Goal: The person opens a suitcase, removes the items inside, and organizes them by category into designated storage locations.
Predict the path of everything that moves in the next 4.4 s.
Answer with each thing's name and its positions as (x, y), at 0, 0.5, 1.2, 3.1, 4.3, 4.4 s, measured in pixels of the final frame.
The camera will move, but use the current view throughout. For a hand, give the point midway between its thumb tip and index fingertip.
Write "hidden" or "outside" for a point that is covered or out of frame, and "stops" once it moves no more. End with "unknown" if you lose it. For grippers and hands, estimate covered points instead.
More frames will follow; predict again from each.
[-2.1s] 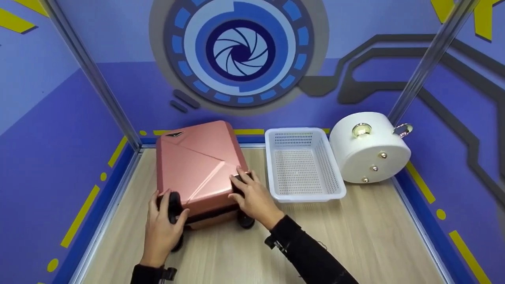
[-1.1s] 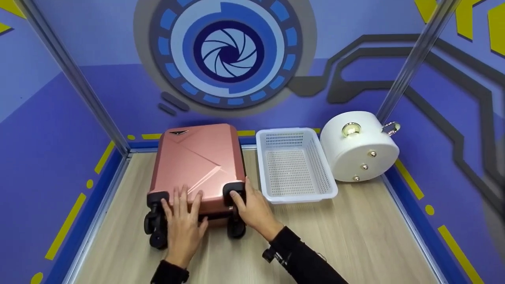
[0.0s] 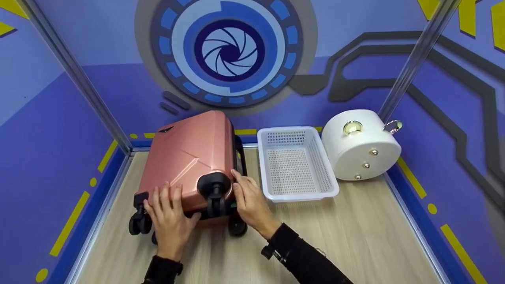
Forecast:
pink hard-shell suitcase: (192, 170) (187, 166) (167, 166) (174, 181) stops
left hand: (193, 202) (175, 197) (136, 186) unknown
right hand: (237, 181) (248, 195) (253, 203) (259, 208) (263, 214) (262, 212)

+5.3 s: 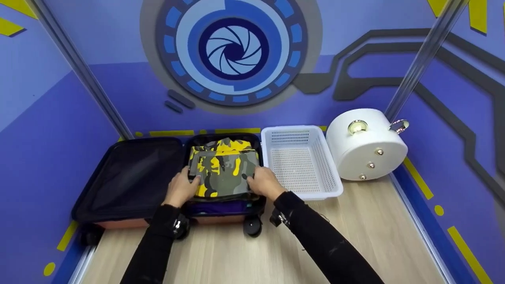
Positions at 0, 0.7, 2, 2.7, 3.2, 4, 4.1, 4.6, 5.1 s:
white plastic basket: (299, 163) (299, 163) (299, 163) (299, 163) (298, 163) (294, 169) (293, 168) (278, 167) (278, 167)
left hand: (196, 174) (198, 172) (197, 174) (198, 177) (199, 183) (196, 181) (197, 181) (207, 167) (212, 158)
right hand: (255, 177) (251, 172) (249, 175) (249, 181) (269, 182) (273, 202) (272, 196) (258, 180) (249, 174)

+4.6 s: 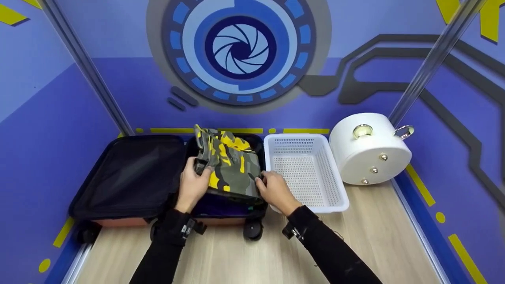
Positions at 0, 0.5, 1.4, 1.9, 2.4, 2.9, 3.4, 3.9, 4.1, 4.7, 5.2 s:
yellow and gray camouflage garment: (229, 163) (230, 162) (283, 161) (300, 165) (299, 177) stops
folded purple garment: (219, 205) (219, 205) (219, 205) (219, 205) (219, 205) (219, 205) (226, 184) (224, 185) (225, 185) (225, 184) (233, 176)
left hand: (210, 167) (217, 158) (261, 170) (275, 173) (277, 177) (254, 175) (216, 170) (207, 180) (207, 184) (211, 177) (221, 163)
right hand: (261, 181) (252, 175) (313, 161) (328, 162) (325, 164) (295, 175) (262, 174) (249, 180) (247, 183) (246, 182) (251, 168)

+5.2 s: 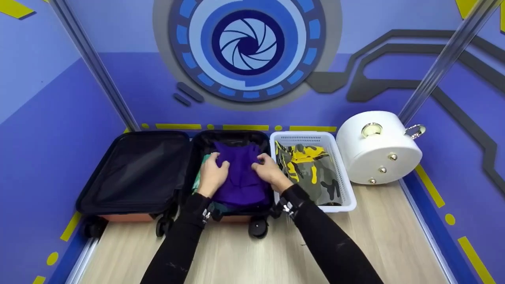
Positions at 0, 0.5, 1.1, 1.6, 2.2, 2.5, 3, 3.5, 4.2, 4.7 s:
folded purple garment: (239, 174) (271, 164) (306, 160) (307, 171) stops
green and white tie-dye garment: (199, 180) (199, 180) (199, 180) (199, 180) (199, 180) (234, 182) (233, 179) (232, 172) (224, 166) (233, 162)
left hand: (227, 160) (258, 154) (285, 160) (276, 172) (219, 168) (210, 169) (212, 177) (218, 165) (215, 159) (215, 153)
right hand: (257, 166) (289, 153) (326, 152) (321, 171) (280, 171) (256, 178) (253, 187) (256, 181) (258, 171) (268, 162)

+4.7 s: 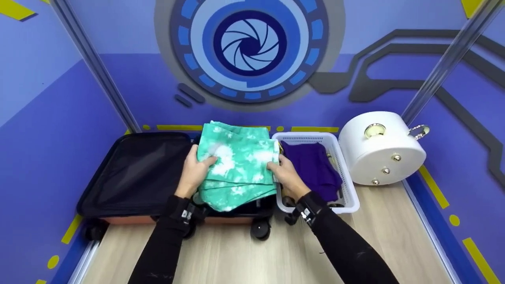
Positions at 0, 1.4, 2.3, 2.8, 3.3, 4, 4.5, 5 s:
white plastic basket: (314, 172) (314, 172) (314, 172) (314, 172) (314, 172) (314, 172) (313, 162) (311, 158)
green and white tie-dye garment: (238, 164) (319, 166) (319, 170) (326, 168) stops
left hand: (217, 155) (284, 164) (290, 174) (280, 180) (251, 210) (251, 218) stops
right hand: (271, 163) (341, 152) (341, 161) (327, 171) (306, 207) (304, 211) (303, 200) (301, 192)

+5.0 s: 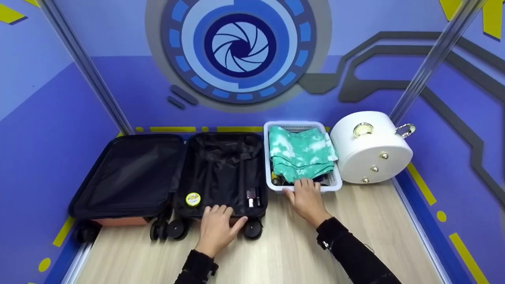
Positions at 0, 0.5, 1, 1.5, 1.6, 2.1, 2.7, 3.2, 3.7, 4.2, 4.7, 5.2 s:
round white case with gold fittings: (371, 148) (371, 148) (371, 148) (371, 148) (371, 148) (368, 149) (367, 149) (367, 151) (371, 156) (377, 164) (382, 173) (384, 184)
right hand: (292, 191) (293, 190) (293, 189) (303, 179) (309, 170) (357, 127) (364, 130) (365, 133) (367, 141) (370, 148) (372, 156) (374, 162)

